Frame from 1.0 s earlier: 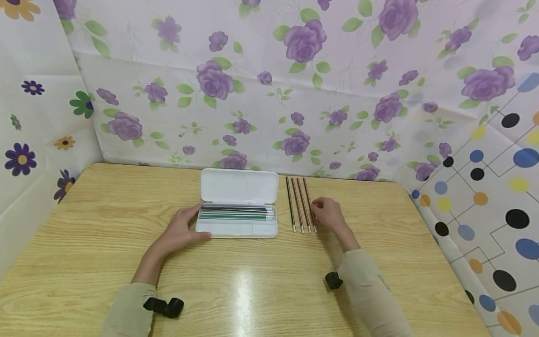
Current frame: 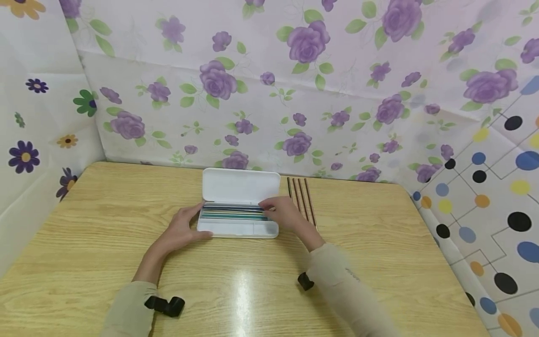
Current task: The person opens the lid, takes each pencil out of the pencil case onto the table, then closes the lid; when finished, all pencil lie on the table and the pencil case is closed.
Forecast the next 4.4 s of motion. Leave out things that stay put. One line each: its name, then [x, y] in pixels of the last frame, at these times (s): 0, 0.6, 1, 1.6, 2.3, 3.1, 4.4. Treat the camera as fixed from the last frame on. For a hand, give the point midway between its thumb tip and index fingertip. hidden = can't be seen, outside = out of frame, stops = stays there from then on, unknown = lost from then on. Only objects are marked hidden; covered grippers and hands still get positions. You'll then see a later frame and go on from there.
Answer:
yellow and black pencil: [238, 211] [238, 211] [238, 210] [240, 211] [251, 194] [299, 189] [316, 205]
right hand: [259, 207] [249, 211] [247, 212] [248, 211] [258, 203] [298, 197] [314, 207]

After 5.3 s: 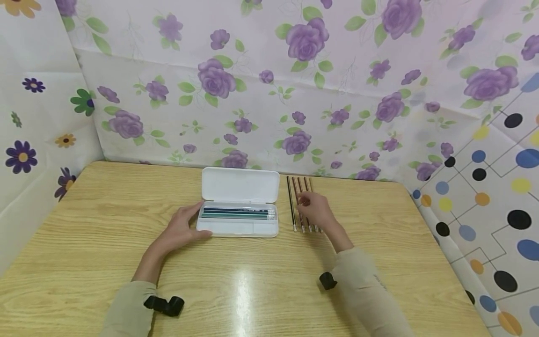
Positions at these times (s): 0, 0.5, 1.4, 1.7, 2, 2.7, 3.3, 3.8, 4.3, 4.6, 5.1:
dark navy pencil: [238, 210] [238, 210] [238, 212] [237, 211] [236, 208] [254, 187] [292, 183] [311, 191] [323, 202] stops
right hand: [293, 200] [261, 206] [251, 213] [251, 212] [250, 208] [260, 199] [291, 193] [310, 198] [321, 210] stops

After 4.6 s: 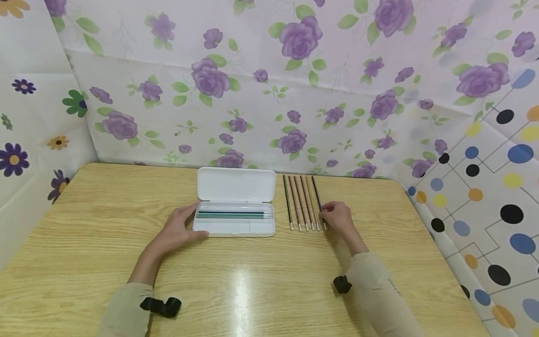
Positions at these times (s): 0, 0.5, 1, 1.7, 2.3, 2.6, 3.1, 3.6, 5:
light teal pencil: [234, 213] [234, 213] [234, 213] [234, 213] [234, 213] [234, 213] [233, 214] [234, 214] [282, 189]
right hand: [317, 210] [316, 211] [315, 204] [272, 204] [249, 211] [247, 212] [245, 215] [246, 213] [283, 198]

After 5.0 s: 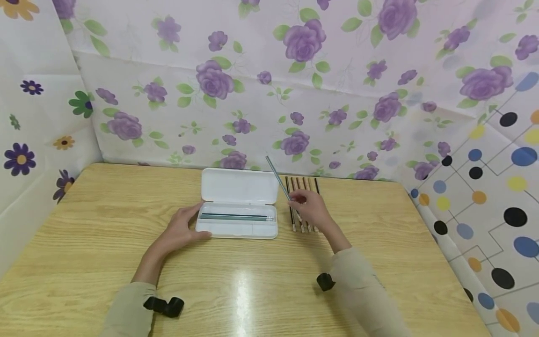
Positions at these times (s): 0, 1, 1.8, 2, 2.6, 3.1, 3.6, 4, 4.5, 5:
light teal pencil: [285, 190] [328, 198] [330, 205] stops
right hand: [286, 200] [325, 205] [326, 213] [326, 212] [326, 209] [292, 203] [254, 211] [248, 215] stops

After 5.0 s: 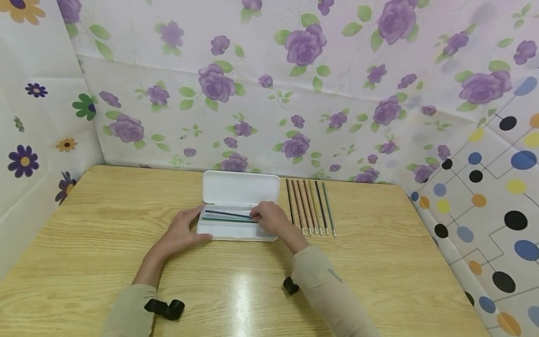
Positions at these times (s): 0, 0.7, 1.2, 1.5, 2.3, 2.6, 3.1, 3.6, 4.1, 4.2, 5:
dark blue-green pencil: [240, 215] [255, 190] [284, 189] [309, 192] [336, 206] stops
right hand: [250, 216] [261, 204] [285, 199] [308, 201] [333, 211] [332, 213] [332, 212] [333, 208] [316, 199] [308, 199] [250, 214]

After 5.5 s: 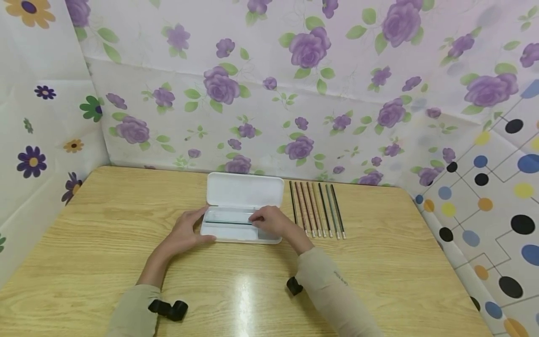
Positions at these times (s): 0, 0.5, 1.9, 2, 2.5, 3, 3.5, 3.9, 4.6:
green pencil: [240, 223] [242, 223] [275, 198] [279, 197] [309, 201] [339, 204] [346, 211] stops
right hand: [249, 221] [249, 221] [277, 206] [281, 205] [308, 207] [336, 208] [343, 215] [341, 214] [342, 210]

